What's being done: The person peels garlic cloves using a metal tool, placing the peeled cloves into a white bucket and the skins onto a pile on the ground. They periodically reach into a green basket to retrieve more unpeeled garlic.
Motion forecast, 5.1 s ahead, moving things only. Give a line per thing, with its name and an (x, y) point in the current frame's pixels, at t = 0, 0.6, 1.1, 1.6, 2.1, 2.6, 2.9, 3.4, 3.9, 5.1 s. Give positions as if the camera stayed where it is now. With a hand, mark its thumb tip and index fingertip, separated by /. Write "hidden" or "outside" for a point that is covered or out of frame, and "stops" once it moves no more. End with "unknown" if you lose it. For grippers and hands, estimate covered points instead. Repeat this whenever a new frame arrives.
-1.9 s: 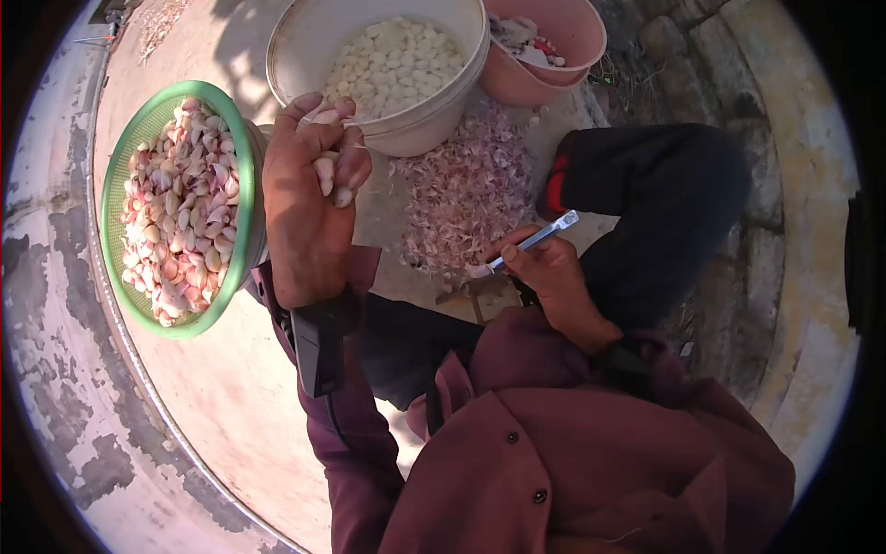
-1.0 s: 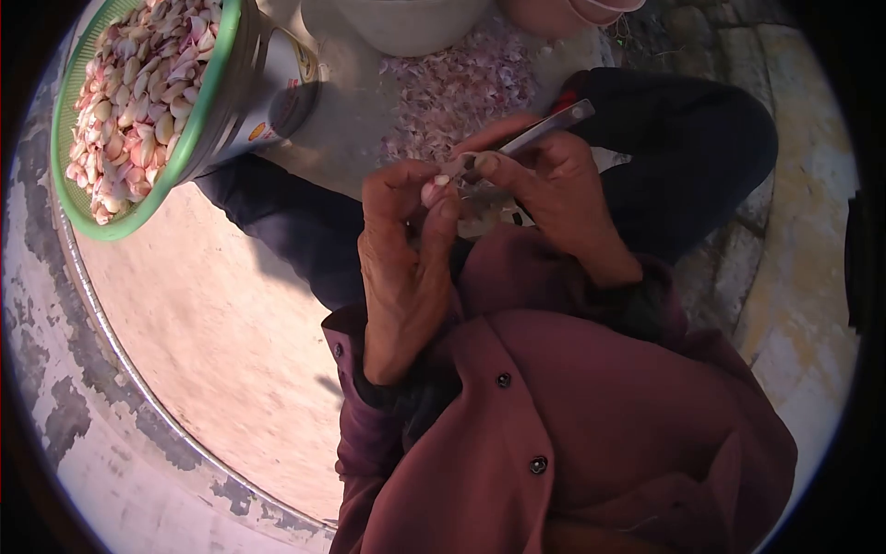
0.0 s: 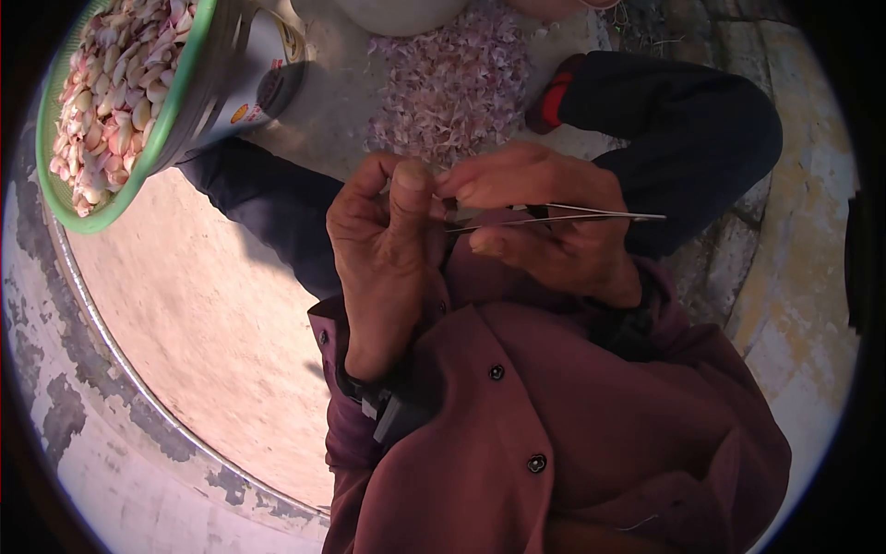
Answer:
metal peeling tweezers: (554, 216) (544, 177) (541, 150) (545, 154) (540, 137) (556, 143) (557, 142) (558, 143) (553, 190) (550, 268)
garlic clove: (438, 208) (447, 223) (436, 184) (445, 188) (456, 189) (451, 180) (459, 184) (460, 158) (432, 166) (443, 78)
left hand: (413, 165)/(429, 192) (421, 160)/(444, 200) (456, 200)/(428, 158) (447, 199)/(439, 164) (460, 203)/(453, 167) (454, 186)/(437, 158) (457, 189)/(440, 166) (423, 163)/(452, 147) (404, 159)/(440, 168) (395, 64)/(427, 64)
right hand: (474, 251)/(472, 198) (497, 207)/(484, 189) (507, 164)/(483, 155) (486, 174)/(475, 151) (514, 141)/(494, 141) (525, 152)/(501, 148) (535, 148)/(506, 145) (522, 154)/(506, 151) (540, 242)/(519, 235) (513, 319)/(503, 300)

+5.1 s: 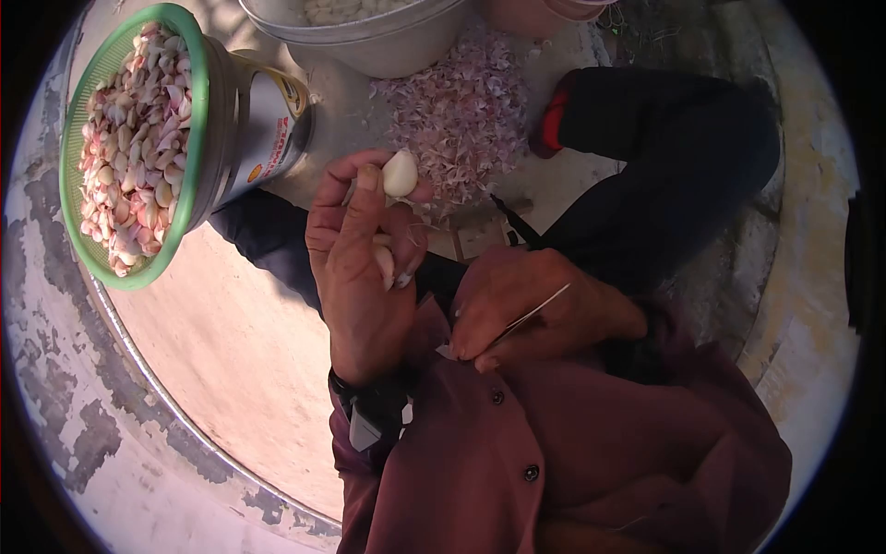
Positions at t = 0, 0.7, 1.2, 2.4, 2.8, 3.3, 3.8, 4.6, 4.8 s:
metal peeling tweezers: (518, 323) (526, 191) (482, 223) (489, 198) (485, 198) (495, 210) (503, 183) (506, 193) (514, 193)
garlic clove: hidden (359, 202) (395, 260) (418, 231) (414, 242) (423, 240) (436, 241) (443, 247) (430, 224)
left hand: (356, 171)/(385, 161) (326, 185)/(357, 182) (348, 222)/(410, 220) (430, 249)/(404, 224) (424, 246)/(419, 217) (429, 247)/(422, 217) (440, 246)/(439, 222) (437, 256)/(432, 229) (422, 232)/(424, 204)
right hand: (486, 368)/(474, 353) (497, 208)/(482, 204) (438, 249)/(427, 226) (458, 207)/(446, 206) (462, 211)/(446, 209) (462, 229)/(449, 213) (470, 196)/(457, 195) (482, 205)/(462, 204) (485, 202)/(470, 196)

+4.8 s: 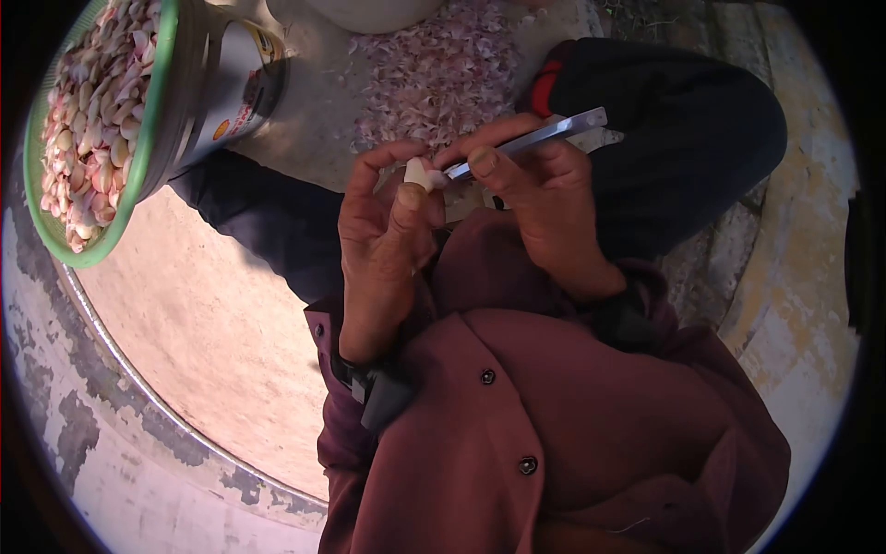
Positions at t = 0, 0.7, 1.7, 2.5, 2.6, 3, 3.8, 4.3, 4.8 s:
metal peeling tweezers: (526, 143) (504, 145) (502, 118) (508, 215) (511, 222) (516, 168) (519, 132) (520, 128) (494, 171)
garlic clove: hidden hidden (378, 192) (419, 222) (422, 224) (438, 233) hidden hidden hidden
garlic clove: hidden hidden (382, 229) hidden hidden hidden hidden (394, 75) (379, 207)
right hand: (493, 150)/(473, 143) (489, 158)/(474, 173) (461, 135)/(450, 122) (449, 246)/(441, 211) (451, 250)/(445, 216) (481, 193)/(468, 185) (491, 139)/(483, 140) (484, 144)/(471, 142) (426, 220)/(412, 184)

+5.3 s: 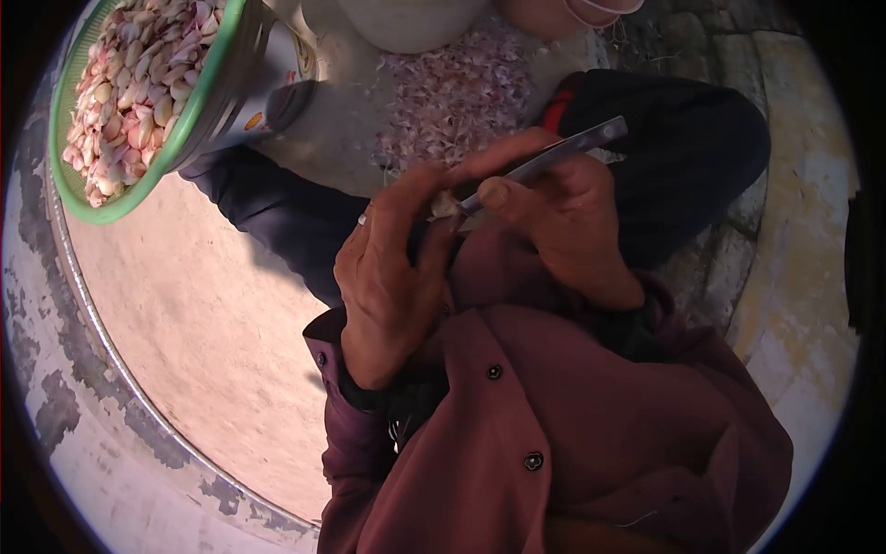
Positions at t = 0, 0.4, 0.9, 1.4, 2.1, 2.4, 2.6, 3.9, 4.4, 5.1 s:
metal peeling tweezers: (543, 162) (528, 147) (532, 149) (539, 174) (591, 115) (555, 174) (557, 171) (559, 149) (617, 135) (569, 163)
garlic clove: (444, 206) (459, 213) (448, 199) (442, 183) (456, 209) (464, 201) (477, 208) (468, 199) (466, 196) (476, 190)
left hand: (447, 218)/(432, 175) (458, 224)/(447, 184) (450, 203)/(456, 185) (432, 187)/(433, 173) (446, 205)/(462, 194) (447, 194)/(450, 184) (460, 197)/(462, 190) (463, 191)/(469, 176) (464, 200)/(447, 175) (482, 207)/(469, 169)
right hand: (493, 192)/(476, 174) (511, 151)/(491, 161) (497, 173)/(480, 169) (486, 207)/(481, 175) (562, 112)/(547, 102) (513, 197)/(498, 179) (514, 195)/(504, 177) (534, 161)/(518, 162) (597, 137)/(577, 140) (519, 192)/(514, 157)

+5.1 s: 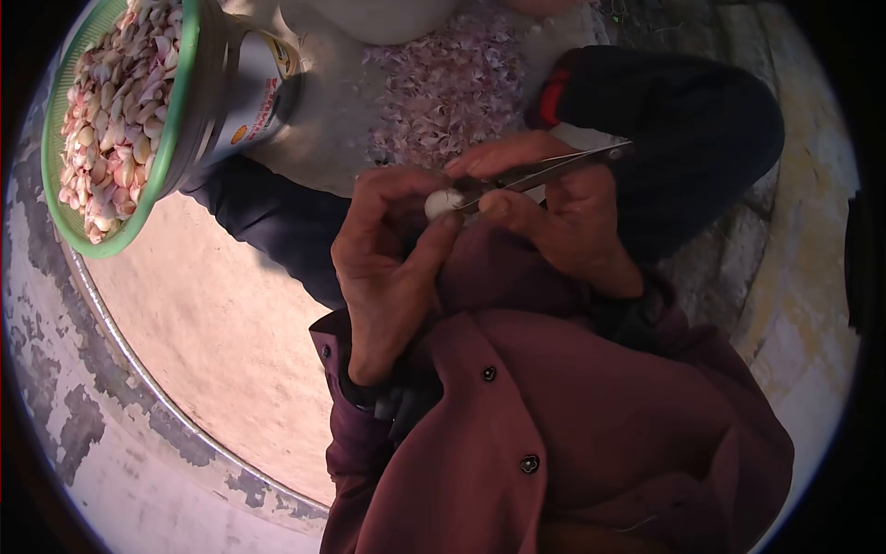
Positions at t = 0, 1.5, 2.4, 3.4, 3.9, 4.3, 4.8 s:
metal peeling tweezers: (543, 170) (589, 91) (520, 98) (504, 110) (518, 139) (492, 215) (493, 233)
garlic clove: (443, 205) (441, 137) hidden hidden hidden hidden hidden
garlic clove: hidden hidden hidden (34, 198) (309, 173) (397, 184) (407, 188)
handful of unpeeled garlic cloves: hidden hidden hidden (48, 185) (312, 200) hidden hidden
left hand: (452, 222)/(433, 184) (455, 154)/(438, 111) (120, 126)/(80, 134) (60, 172)/(44, 151) (273, 147)/(312, 152) (363, 172)/(408, 186) (375, 179)/(415, 193)
right hand: (486, 209)/(480, 168) (568, 95)/(547, 97) (491, 101)/(482, 110) (476, 119)/(469, 124) (465, 158)/(455, 140) (421, 235)/(414, 192) (425, 248)/(422, 215)

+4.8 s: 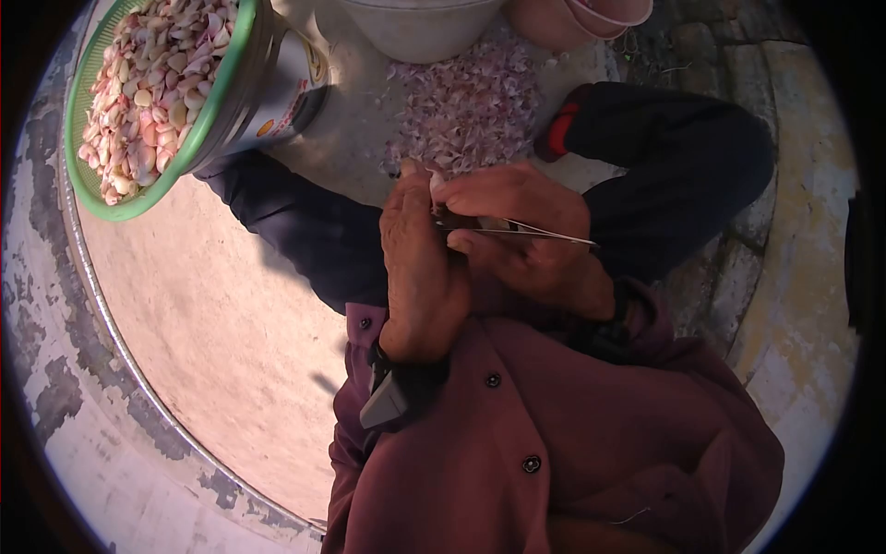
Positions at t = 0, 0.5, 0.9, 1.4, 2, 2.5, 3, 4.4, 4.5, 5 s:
metal peeling tweezers: (515, 229) (544, 170) (553, 160) (539, 156) (543, 163) (544, 166) (557, 137) (534, 162) (528, 165) (546, 192)
garlic clove: (438, 187) (453, 197) (466, 182) (446, 195) (458, 198) (466, 206) (461, 199) (459, 196) (452, 194) (429, 142)
handful of unpeeled garlic cloves: hidden hidden (414, 243) (412, 226) (434, 219) (442, 222) (412, 222) (426, 225) (418, 221) (421, 183)
left hand: (410, 176)/(444, 193) (421, 165)/(451, 182) (404, 196)/(425, 197) (451, 203)/(444, 182) (453, 212)/(457, 177) (459, 213)/(468, 180) (452, 205)/(455, 184) (453, 197)/(462, 185) (441, 190)/(454, 189) (405, 133)/(432, 137)
right hand: (453, 238)/(456, 206) (496, 195)/(486, 183) (515, 167)/(504, 161) (502, 166)/(491, 162) (497, 190)/(485, 175) (501, 184)/(490, 179) (528, 142)/(516, 137) (518, 168)/(498, 170) (512, 168)/(494, 172) (549, 233)/(526, 236)

